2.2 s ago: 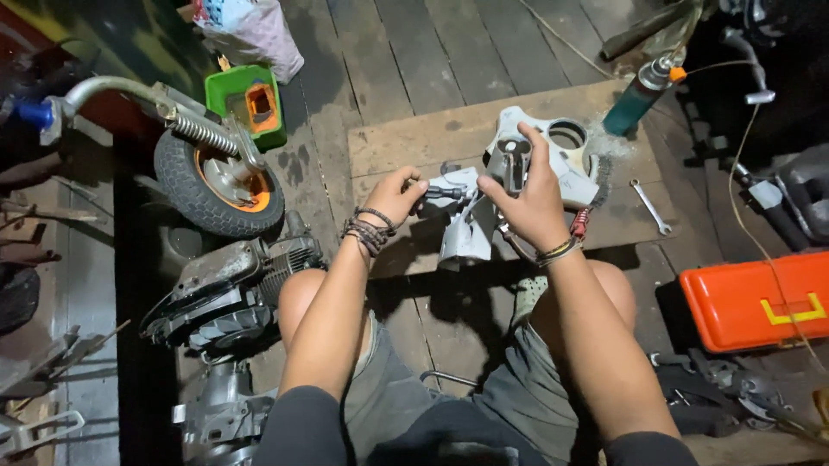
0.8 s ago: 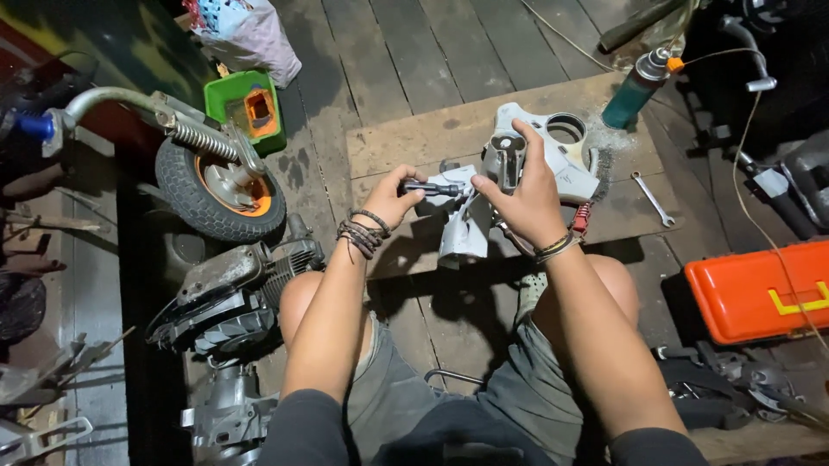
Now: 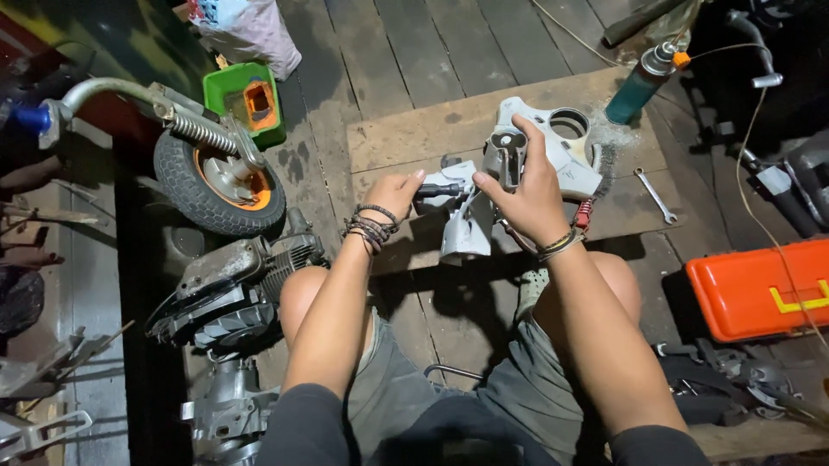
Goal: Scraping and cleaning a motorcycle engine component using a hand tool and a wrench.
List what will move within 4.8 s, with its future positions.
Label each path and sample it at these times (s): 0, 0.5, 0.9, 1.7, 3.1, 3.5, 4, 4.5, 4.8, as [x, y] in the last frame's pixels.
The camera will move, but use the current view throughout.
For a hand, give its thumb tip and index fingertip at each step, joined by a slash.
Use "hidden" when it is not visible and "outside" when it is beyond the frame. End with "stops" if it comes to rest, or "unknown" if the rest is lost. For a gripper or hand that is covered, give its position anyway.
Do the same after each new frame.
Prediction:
left hand: [422, 175]/[415, 195] [421, 180]/[417, 193] [421, 188]/[419, 182] [421, 181]/[418, 193] [427, 189]/[423, 173] [423, 182]/[418, 189] [425, 178]/[418, 184] [422, 181]/[423, 194] [425, 181]/[422, 182]

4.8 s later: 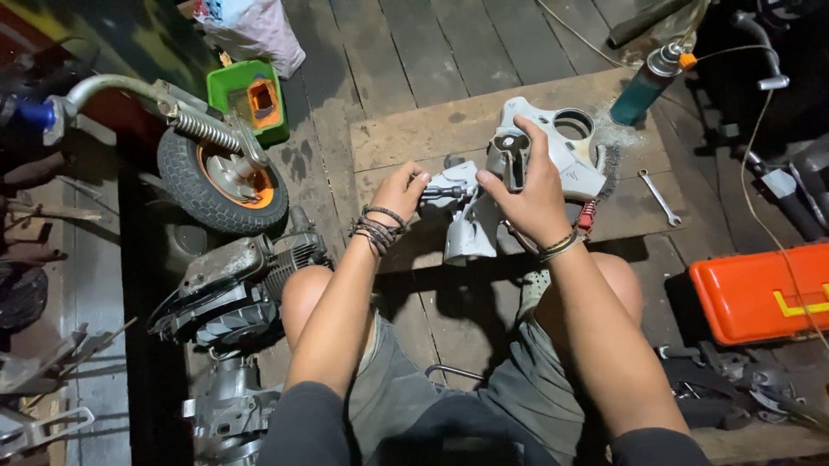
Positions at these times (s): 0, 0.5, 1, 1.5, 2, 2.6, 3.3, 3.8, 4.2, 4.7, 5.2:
left hand: [427, 178]/[424, 180] [423, 179]/[423, 179] [419, 185]/[416, 183] [420, 198]/[417, 182] [421, 188]/[420, 182] [425, 191]/[420, 178] [427, 188]/[421, 185] [428, 183]/[425, 193] [426, 185]/[425, 193] [425, 178]/[424, 199] [429, 176]/[427, 186]

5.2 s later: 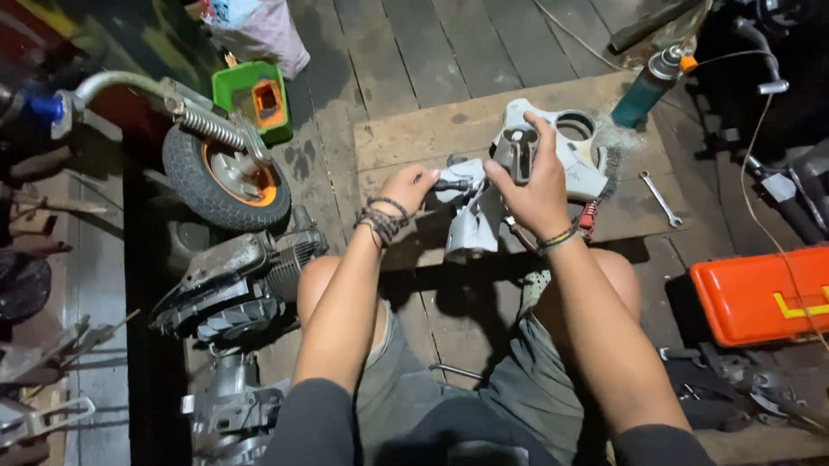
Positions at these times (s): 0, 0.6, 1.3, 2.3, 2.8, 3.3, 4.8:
white metal scooter handlebar housing: [488, 195] [492, 218] [501, 207] [494, 197] [502, 195] [494, 194] [493, 199]
left hand: [434, 174]/[431, 184] [447, 183]/[441, 193] [452, 173]/[445, 181] [443, 163]/[441, 168] [445, 173]/[447, 158] [444, 183]/[447, 172] [441, 167]/[436, 173]
right hand: [484, 164]/[527, 113] [468, 185]/[517, 128] [472, 182]/[521, 120] [482, 165]/[530, 116] [491, 159]/[544, 113] [482, 165]/[529, 116] [484, 169]/[529, 121]

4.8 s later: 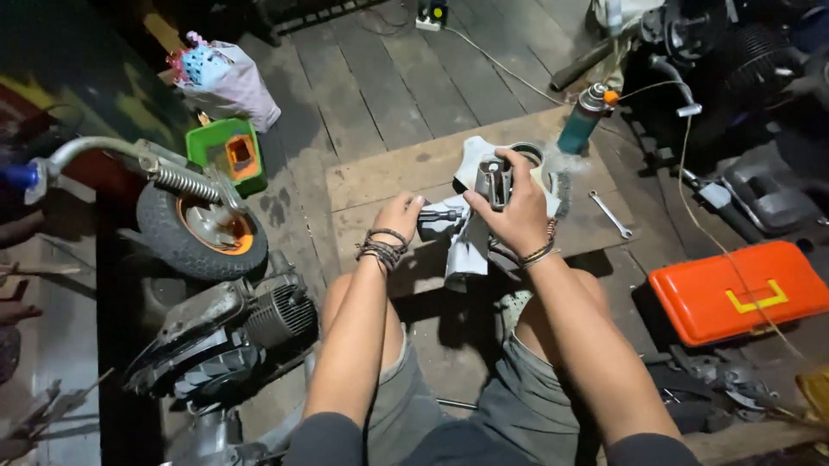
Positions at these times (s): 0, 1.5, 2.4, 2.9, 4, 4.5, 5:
black-handled screwdriver: [437, 215] [437, 212] [442, 211] [430, 214] [435, 210] [416, 212] [429, 220]
left hand: [423, 198]/[418, 204] [422, 204]/[418, 209] [430, 205]/[429, 200] [413, 199]/[410, 209] [417, 206]/[420, 203] [387, 203]/[391, 203] [409, 207]/[408, 214]
right hand: [464, 195]/[498, 150] [466, 189]/[501, 145] [466, 188]/[499, 144] [461, 193]/[493, 146] [469, 185]/[501, 143] [489, 176]/[512, 139] [485, 177]/[510, 137]

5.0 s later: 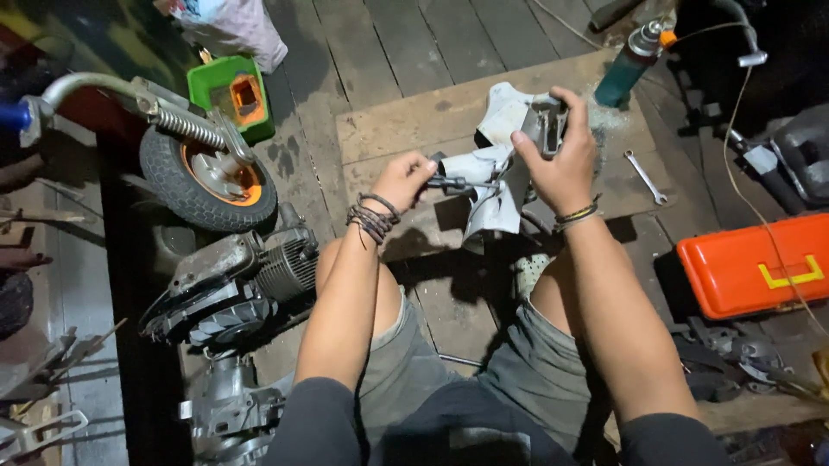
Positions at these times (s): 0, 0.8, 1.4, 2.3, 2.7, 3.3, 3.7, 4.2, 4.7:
left hand: [430, 167]/[428, 175] [453, 194]/[453, 174] [445, 179]/[446, 185] [444, 178]/[441, 167] [450, 172]/[447, 180] [449, 183]/[444, 161] [452, 198]/[450, 168] [448, 175]/[453, 176] [452, 193]/[448, 158]
right hand: [519, 136]/[554, 90] [500, 142]/[540, 94] stops

